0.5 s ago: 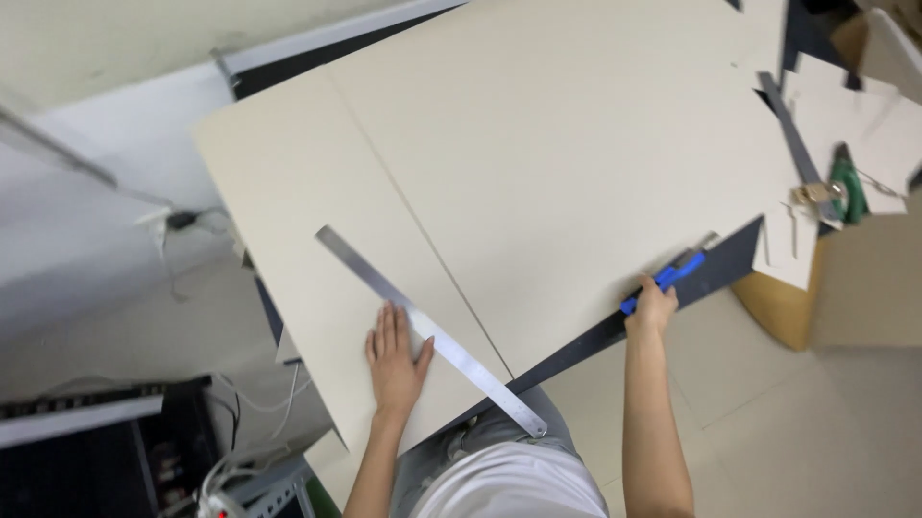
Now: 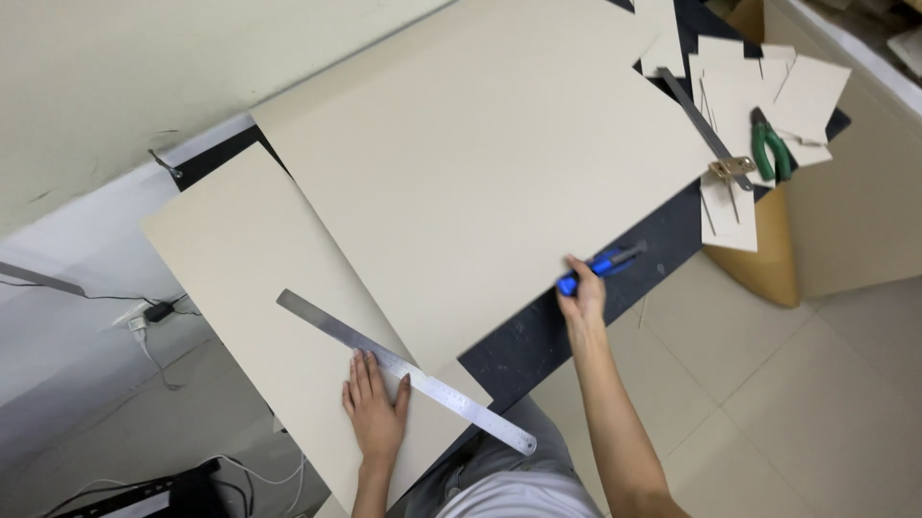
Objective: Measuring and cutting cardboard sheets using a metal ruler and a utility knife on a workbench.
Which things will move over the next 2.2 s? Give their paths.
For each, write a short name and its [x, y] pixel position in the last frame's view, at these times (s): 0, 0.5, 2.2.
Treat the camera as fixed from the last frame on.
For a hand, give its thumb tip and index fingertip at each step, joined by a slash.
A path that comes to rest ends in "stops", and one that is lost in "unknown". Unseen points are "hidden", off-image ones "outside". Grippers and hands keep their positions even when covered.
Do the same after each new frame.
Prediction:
large cardboard sheet: [483, 158] [508, 142] [821, 396]
blue utility knife: [602, 266] [675, 201] hidden
right hand: [567, 255]/[586, 254] [635, 197]/[648, 194] [921, 367]/outside

